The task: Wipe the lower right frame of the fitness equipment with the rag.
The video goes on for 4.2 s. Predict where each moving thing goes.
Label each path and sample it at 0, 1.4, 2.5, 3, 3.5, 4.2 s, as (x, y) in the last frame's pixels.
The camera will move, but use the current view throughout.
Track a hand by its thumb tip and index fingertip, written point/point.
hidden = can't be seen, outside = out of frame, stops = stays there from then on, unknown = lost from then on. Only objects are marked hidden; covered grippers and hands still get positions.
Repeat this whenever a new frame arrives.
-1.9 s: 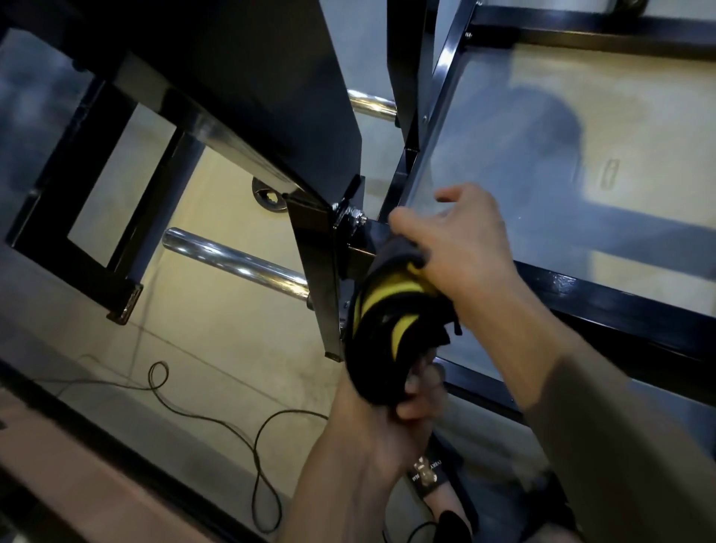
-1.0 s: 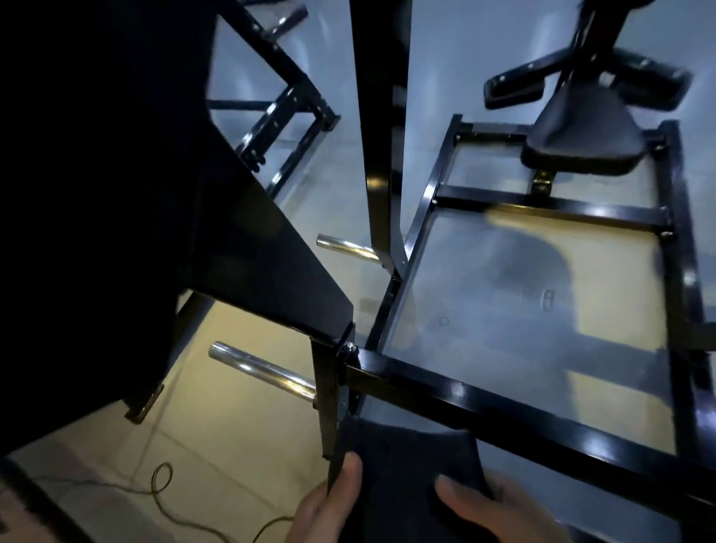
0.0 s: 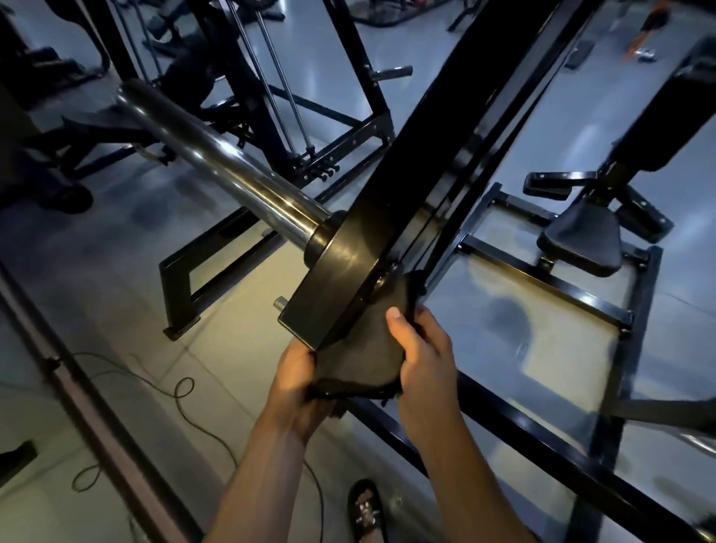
dark grey and yellow rag: (364, 349) (240, 352) outside outside hidden hidden
left hand: (336, 321)/(364, 314) (191, 270)/(236, 270) (401, 53)/(438, 31) (522, 15)/outside unknown
right hand: (389, 313)/(394, 296) (281, 358)/(255, 350) outside outside unknown

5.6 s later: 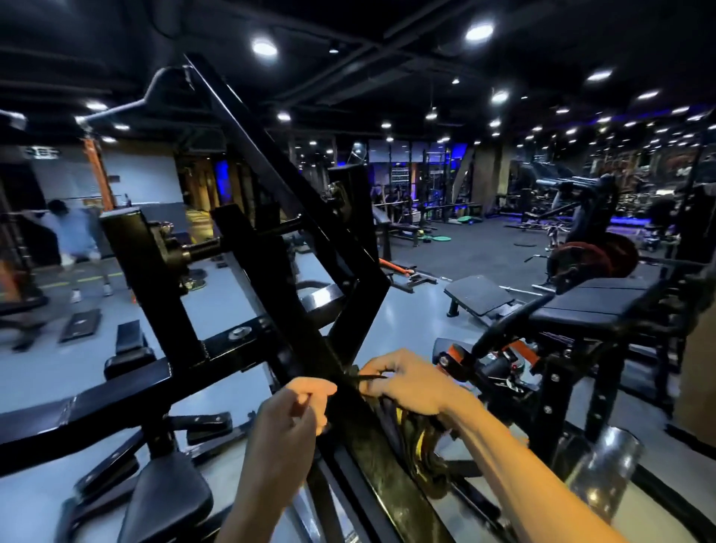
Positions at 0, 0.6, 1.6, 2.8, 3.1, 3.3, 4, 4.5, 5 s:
dark grey and yellow rag: (412, 431) (432, 431) (357, 300) (224, 403) (232, 345) (218, 300) (217, 300) (207, 316) (136, 301)
left hand: (317, 395)/(337, 392) (326, 382)/(345, 383) (271, 411)/(291, 400) (239, 399)/(238, 372) (213, 348)/(234, 332) (205, 300)/(222, 292) (194, 296)/(215, 286) (183, 299)/(198, 290) (116, 277)/(135, 271)
right hand: (366, 387)/(361, 391) (396, 396)/(387, 405) (320, 302)/(324, 311) (205, 344)/(231, 372) (234, 351)/(234, 324) (187, 289)/(211, 275) (188, 283)/(216, 278) (183, 301)/(205, 281) (115, 303)/(127, 288)

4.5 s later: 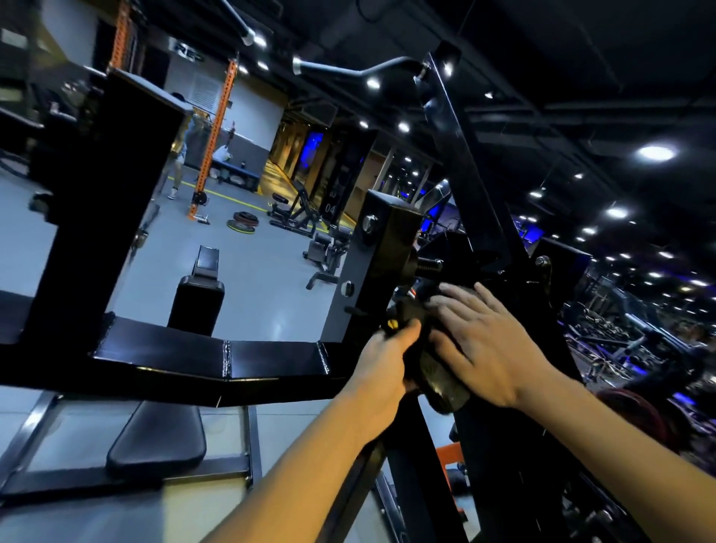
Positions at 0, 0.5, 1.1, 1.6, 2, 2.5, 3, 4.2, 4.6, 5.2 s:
dark grey and yellow rag: (431, 353) (446, 334) (527, 275) (491, 256) (461, 206) (456, 222) (524, 307) outside outside outside
left hand: (418, 323)/(426, 318) (454, 305)/(449, 296) (406, 264)/(418, 232) (399, 208)/(415, 188) (395, 215)/(405, 193) (399, 215)/(407, 192) (469, 271)/(482, 240) outside outside outside
right hand: (432, 333)/(424, 306) (432, 328)/(417, 304) (537, 266)/(525, 249) (492, 223)/(492, 222) (434, 210)/(437, 235) (435, 226)/(435, 239) (539, 276)/(521, 273) outside outside outside

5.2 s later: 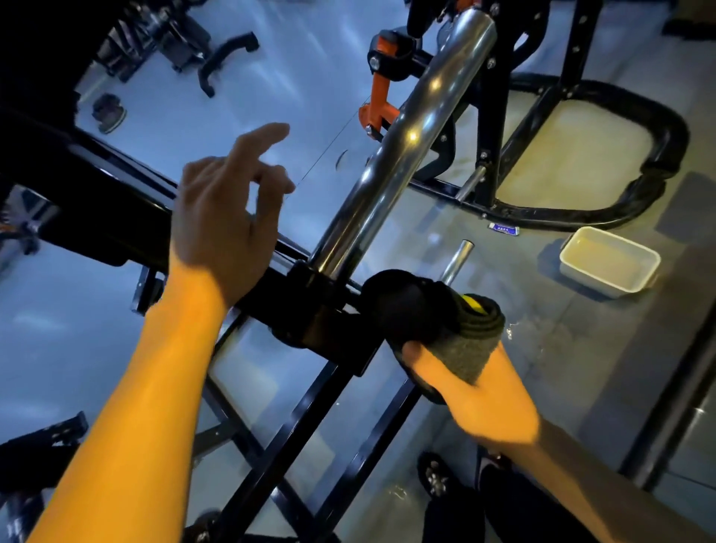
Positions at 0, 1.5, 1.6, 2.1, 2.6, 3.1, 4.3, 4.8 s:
dark grey and yellow rag: (434, 327) (382, 311) (374, 317) (386, 298) (544, 221) (571, 221) (512, 245) (506, 268)
left hand: (273, 164)/(272, 128) (225, 196)/(222, 178) (214, 203)/(209, 180) (205, 216)/(187, 192) (482, 216)/(461, 227) (495, 221)/(496, 215) (508, 266)/(474, 254) (517, 283)/(478, 277)
right hand: (404, 338)/(409, 352) (364, 296)/(343, 305) (352, 311)/(337, 323) (379, 276)/(359, 285) (541, 162)/(512, 200) (557, 178)/(532, 217) (535, 236)/(502, 210) (552, 245)/(490, 204)

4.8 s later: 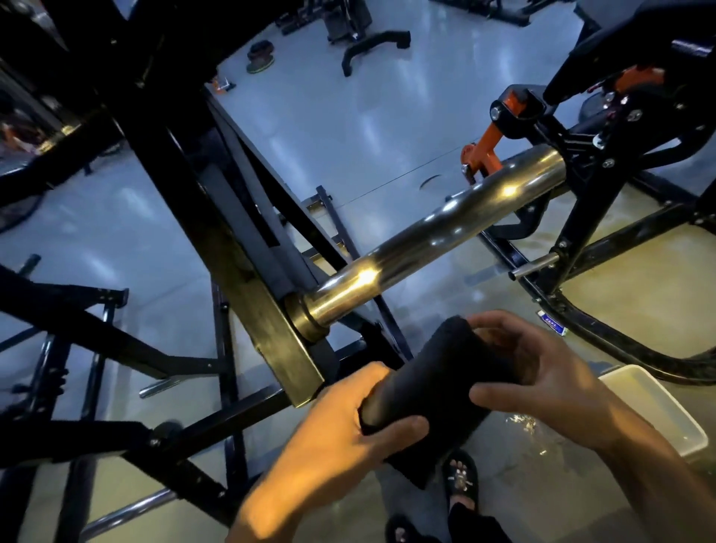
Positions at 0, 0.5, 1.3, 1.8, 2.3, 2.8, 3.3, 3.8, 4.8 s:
dark grey and yellow rag: (434, 397) (224, 405) (285, 114) (231, 137) (273, 209) (268, 209) (276, 214) (281, 219) (228, 131)
left hand: (433, 416)/(415, 388) (252, 392)/(249, 338) (164, 179)/(157, 153) (184, 192)/(165, 160) (186, 196)/(166, 166) (186, 197)/(165, 167) (182, 194)/(163, 162) stops
right hand: (475, 404)/(456, 332) (180, 388)/(187, 335) (273, 85)/(289, 101) (196, 116)/(208, 117) (239, 212)/(255, 201) (232, 202)/(238, 200) (247, 225)/(259, 210) (245, 222)/(264, 219) (199, 112)/(195, 129)

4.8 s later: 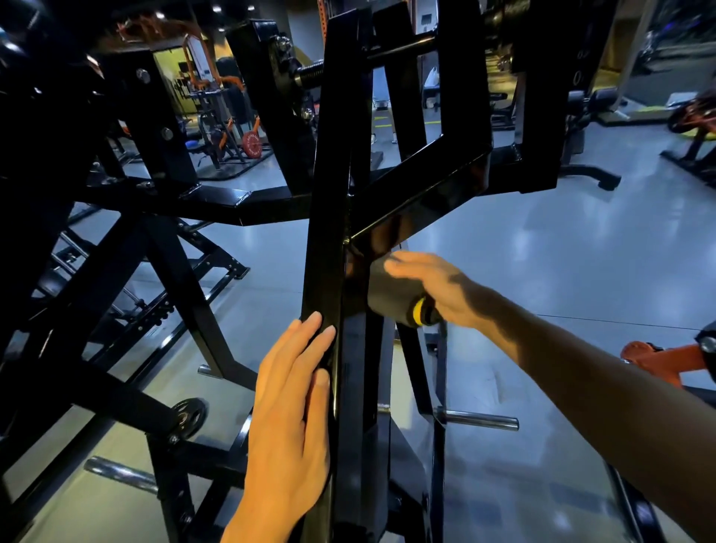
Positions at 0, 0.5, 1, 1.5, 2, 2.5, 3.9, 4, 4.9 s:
dark grey and yellow rag: (403, 293) (429, 347) (395, 119) (374, 132) (369, 161) (385, 95) (265, 166) (265, 154) (305, 176)
left hand: (319, 372)/(327, 328) (323, 372)/(330, 326) (331, 293)/(341, 260) (331, 297)/(339, 262) (330, 299)/(341, 262) (328, 292)/(344, 257) (102, 344)/(139, 321) (92, 339)/(125, 319) (149, 260)/(173, 248)
right hand: (388, 269)/(375, 272) (387, 324)/(390, 324) (379, 93)/(393, 111) (355, 111)/(365, 128) (352, 138)/(368, 155) (363, 61)/(377, 72) (261, 172)/(283, 157) (264, 148)/(286, 136) (286, 162)/(302, 163)

